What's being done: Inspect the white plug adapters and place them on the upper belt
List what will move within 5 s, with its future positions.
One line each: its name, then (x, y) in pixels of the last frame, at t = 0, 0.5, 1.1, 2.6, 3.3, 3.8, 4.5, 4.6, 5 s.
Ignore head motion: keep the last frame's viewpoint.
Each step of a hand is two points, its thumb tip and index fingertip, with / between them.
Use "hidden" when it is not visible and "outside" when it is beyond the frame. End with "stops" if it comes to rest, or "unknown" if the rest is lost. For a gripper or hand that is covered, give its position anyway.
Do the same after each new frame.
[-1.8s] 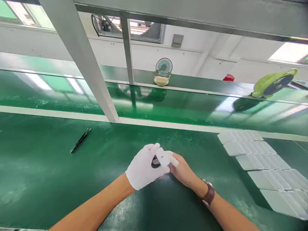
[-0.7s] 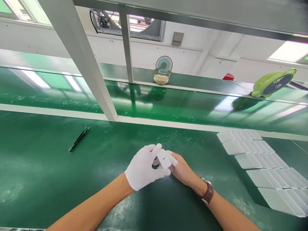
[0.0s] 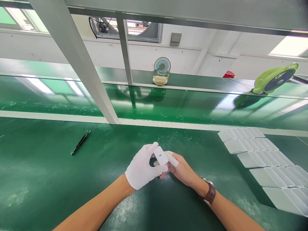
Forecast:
left hand: (160, 164)/(159, 145) (157, 156)/(156, 155) (157, 160)/(160, 156) (155, 160)/(159, 155) (156, 157)/(155, 162) (156, 157)/(158, 158) (155, 156)/(158, 155) stops
right hand: (166, 154)/(157, 158) (166, 159)/(161, 151) (167, 161)/(162, 153) (168, 163)/(163, 164) (164, 160)/(159, 149) (164, 160)/(159, 149) (164, 161)/(162, 151) (164, 162)/(161, 152) (164, 162)/(160, 153)

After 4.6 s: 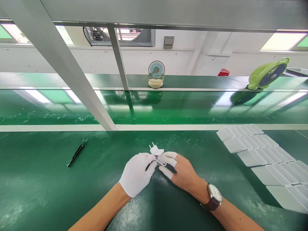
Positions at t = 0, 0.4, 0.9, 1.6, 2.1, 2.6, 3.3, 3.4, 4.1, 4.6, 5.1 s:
white plug adapter: (158, 157) (158, 156) (159, 155) (160, 157) (159, 157) (161, 159) (160, 163) (160, 163) (159, 163) (162, 159) (160, 155)
left hand: (153, 162)/(157, 161) (153, 161)/(157, 159) (153, 162)/(154, 163) (153, 161)/(148, 166) (155, 161)/(152, 163) (160, 172)/(159, 151) (161, 173)/(159, 165) (162, 173)/(159, 160) (159, 172)/(161, 161) (154, 162)/(157, 153) (157, 161)/(158, 156)
right hand: (162, 168)/(159, 157) (163, 168)/(158, 159) (164, 166)/(158, 159) (164, 166)/(162, 158) (163, 166)/(160, 152) (167, 156)/(160, 153) (165, 159)/(155, 160) (165, 160)/(154, 162) (164, 160)/(154, 161) (166, 160)/(160, 151) (166, 165)/(159, 157)

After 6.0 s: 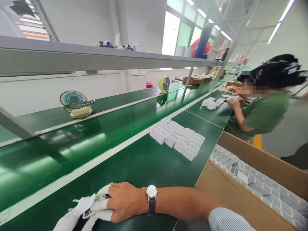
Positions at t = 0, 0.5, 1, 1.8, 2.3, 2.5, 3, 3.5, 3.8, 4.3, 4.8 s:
white plug adapter: (87, 207) (85, 220) outside (90, 208) (98, 207) (99, 207) (90, 213) (91, 211) (91, 211) (98, 204) (88, 212)
black tweezers: outside outside outside outside outside outside outside outside outside (117, 169) (110, 184)
right hand: (99, 214)/(97, 209) (97, 226)/(91, 203) (99, 221)/(82, 217) (102, 199)/(97, 191) (105, 192)/(94, 198) (105, 192)/(95, 199) (102, 212)/(99, 209) (106, 195)/(102, 184) outside (113, 174)/(110, 179) (106, 186)/(102, 190)

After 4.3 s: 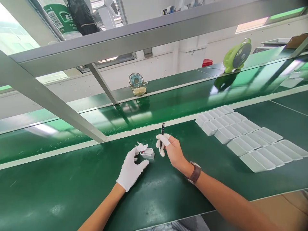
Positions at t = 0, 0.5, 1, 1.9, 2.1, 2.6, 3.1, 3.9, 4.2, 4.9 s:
white plug adapter: (146, 153) (141, 153) (130, 157) (137, 161) (138, 161) (138, 161) (138, 160) (135, 160) (132, 159) (144, 158)
black tweezers: (162, 137) (153, 144) (144, 156) (143, 162) (142, 162) (142, 162) (141, 163) (141, 156) (139, 157) (150, 141)
left hand: (146, 158)/(140, 146) (144, 152)/(142, 145) (122, 148)/(131, 149) (130, 150)/(139, 153) (130, 150)/(139, 152) (131, 150)/(139, 152) (130, 150)/(140, 152) (129, 149)/(137, 151) (127, 149)/(135, 151) (151, 163)/(144, 148)
right hand: (158, 138)/(156, 141) (153, 144)/(151, 145) (145, 159)/(140, 157) (146, 166)/(138, 163) (147, 168)/(138, 163) (147, 167)/(138, 163) (147, 168)/(138, 164) (149, 161)/(142, 157) (149, 162)/(144, 156) (155, 143)/(150, 145)

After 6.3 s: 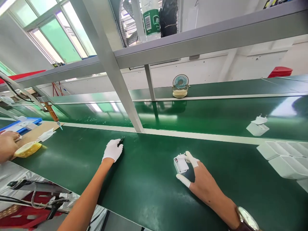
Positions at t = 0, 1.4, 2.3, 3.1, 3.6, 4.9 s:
white plug adapter: (181, 164) (182, 163) (182, 165) (183, 157) stops
left hand: (121, 144)/(121, 141) (183, 171)/(182, 151) (182, 170)/(182, 164) (182, 168)/(181, 158) (179, 162)/(176, 166) (175, 163)/(177, 167)
right hand: (181, 173)/(186, 152) (189, 160)/(183, 158) (193, 159)/(186, 156) (186, 165)/(185, 155) (188, 167)/(182, 159) (193, 169)/(185, 169)

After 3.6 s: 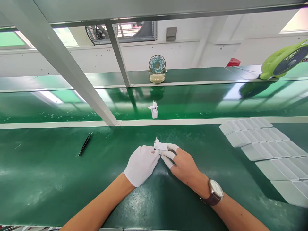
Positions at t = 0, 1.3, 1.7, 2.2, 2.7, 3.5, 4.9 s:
white plug adapter: (161, 149) (161, 149) (160, 148) (159, 148) (162, 146) (159, 157) (149, 132)
left hand: (157, 154)/(154, 159) (154, 156)/(156, 159) (155, 157)/(157, 158) (155, 153)/(155, 141) (161, 159)/(155, 138) (168, 169)/(159, 158) (153, 133)/(146, 129)
right hand: (166, 157)/(160, 151) (171, 159)/(163, 160) (166, 157)/(161, 155) (163, 157)/(156, 149) (166, 152)/(162, 141) (163, 152)/(154, 156) (165, 157)/(163, 146)

